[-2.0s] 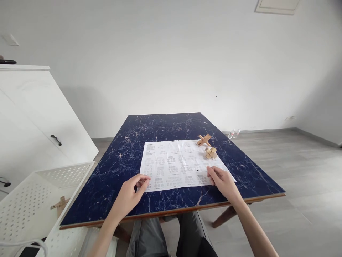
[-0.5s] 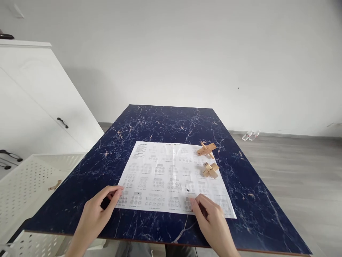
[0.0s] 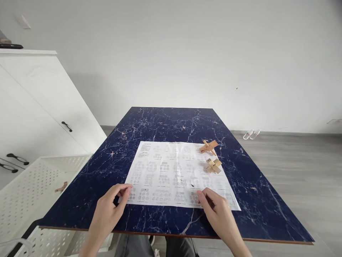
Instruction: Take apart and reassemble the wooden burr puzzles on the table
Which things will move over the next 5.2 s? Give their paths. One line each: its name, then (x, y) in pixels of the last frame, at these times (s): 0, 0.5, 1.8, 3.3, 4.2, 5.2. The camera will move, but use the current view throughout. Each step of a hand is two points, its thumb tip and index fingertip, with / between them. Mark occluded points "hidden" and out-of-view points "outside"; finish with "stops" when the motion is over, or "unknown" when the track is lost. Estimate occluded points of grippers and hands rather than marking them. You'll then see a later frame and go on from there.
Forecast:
flat slotted wooden puzzle slat: (209, 147) (209, 147) (209, 147) hidden (141, 252) (152, 170)
flat wooden slat with side notch: hidden hidden hidden hidden (133, 253) (154, 171)
left hand: (131, 191)/(132, 190) (131, 195)/(133, 193) (130, 200)/(134, 197) (125, 197)/(128, 193) outside/(147, 209) (158, 185)/(161, 158)
right hand: (198, 192)/(205, 209) (200, 192)/(205, 208) (197, 190)/(201, 202) unknown

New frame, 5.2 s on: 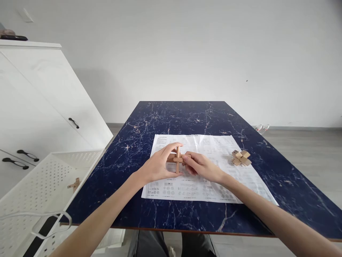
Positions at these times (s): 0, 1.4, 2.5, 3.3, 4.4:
flat slotted wooden puzzle slat: (176, 159) (177, 157) (172, 151) (176, 154) (178, 156)
left hand: (184, 175)/(184, 146) (183, 175)/(182, 145) (181, 167)/(181, 146) (187, 175)/(182, 141) (185, 180)/(182, 148)
right hand: (182, 155)/(188, 168) (183, 156)/(189, 170) (185, 156)/(191, 168) (187, 151)/(190, 167) (190, 150)/(189, 166)

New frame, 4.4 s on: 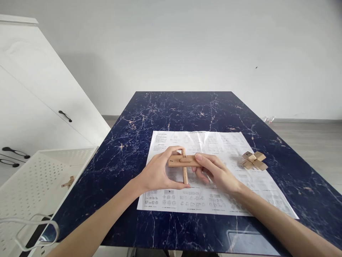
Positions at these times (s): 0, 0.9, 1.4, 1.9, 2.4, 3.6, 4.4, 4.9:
flat slotted wooden puzzle slat: (182, 163) (181, 157) (182, 159) (182, 161) (179, 153) (145, 132) (179, 173) (180, 178)
flat wooden slat with side notch: (185, 168) (183, 168) (183, 168) (186, 171) (184, 168) (183, 167) (189, 147) (186, 148)
left hand: (190, 190)/(185, 150) (190, 181)/(179, 147) (190, 181)/(180, 148) (188, 164)/(185, 162) (183, 155)/(183, 158) (152, 134)/(156, 149) (182, 171)/(173, 175) (182, 174)/(177, 173)
right hand: (196, 155)/(194, 173) (192, 153)/(196, 162) (184, 172)/(191, 179) (184, 171)/(195, 182) (185, 169)/(197, 179) (187, 172)/(200, 180) (196, 149)/(199, 155) (197, 152)/(192, 148)

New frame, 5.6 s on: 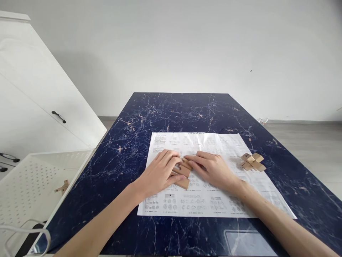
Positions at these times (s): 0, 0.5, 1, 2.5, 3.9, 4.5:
flat slotted wooden puzzle slat: (182, 182) (181, 179) (162, 148) (155, 151) (153, 147) (153, 147)
flat wooden slat with cross notch: (182, 170) (180, 166) hidden (156, 147) (153, 140) (153, 140)
flat wooden slat with side notch: (186, 163) (173, 155) hidden (157, 140) (155, 135) (155, 135)
chunky pale wooden burr puzzle: (253, 162) (253, 162) (253, 162) (252, 164) (184, 170) (184, 172)
left hand: (185, 178)/(183, 166) (190, 188)/(197, 167) (171, 151)/(173, 140) (157, 147)/(159, 137) (192, 192)/(191, 159) (193, 194)/(191, 161)
right hand: (192, 161)/(186, 158) (193, 159)/(189, 158) (194, 160)/(189, 160) (251, 169)/(254, 160) (187, 172)/(189, 181) (185, 174)/(184, 179)

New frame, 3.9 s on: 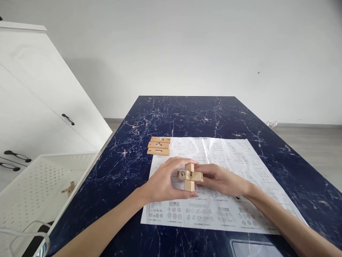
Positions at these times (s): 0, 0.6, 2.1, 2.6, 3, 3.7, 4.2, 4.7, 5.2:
chunky pale wooden burr puzzle: (190, 177) (190, 178) (185, 166) (184, 162) (182, 166) (183, 173) (188, 170) (187, 171) (187, 173)
left hand: (199, 201)/(198, 165) (199, 203)/(197, 167) (196, 179)/(186, 155) (188, 165)/(186, 157) (178, 153)/(187, 165) (179, 154)/(193, 168) (198, 188)/(189, 155) (198, 189)/(191, 164) (199, 192)/(190, 168)
right hand: (193, 179)/(196, 189) (191, 181)/(190, 186) (189, 170)/(190, 176) (191, 167)/(188, 163) (191, 172)/(191, 166) (187, 181)/(180, 163) (190, 170)/(191, 171) (195, 173)/(191, 166) (194, 173)/(192, 170)

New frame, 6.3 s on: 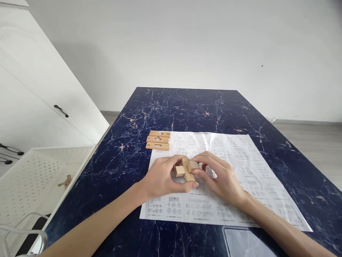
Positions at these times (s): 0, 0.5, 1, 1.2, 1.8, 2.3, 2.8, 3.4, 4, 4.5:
chunky pale wooden burr puzzle: (186, 169) (186, 170) (184, 162) (185, 163) (187, 174) (192, 158) (193, 155) (193, 154) (192, 155) (193, 162)
pale notched wooden block: (187, 170) (187, 170) (184, 162) (184, 162) (181, 163) (173, 153) (164, 156) (169, 157) (161, 155) (154, 153)
left hand: (198, 186)/(189, 170) (198, 184)/(191, 169) (194, 176)/(187, 158) (195, 176)/(187, 159) (195, 179)/(187, 158) (184, 160)/(173, 151) (179, 155)/(165, 159) (179, 160)/(172, 156) (171, 154)/(175, 151) (185, 163)/(178, 170)
right hand: (194, 169)/(191, 167) (193, 169)/(192, 167) (194, 165)/(186, 162) (188, 174)/(183, 170) (185, 182)/(189, 182) (188, 166)/(190, 169) (190, 162)/(188, 160) (190, 162)/(188, 161) (189, 164)/(189, 164) (195, 172)/(188, 179)

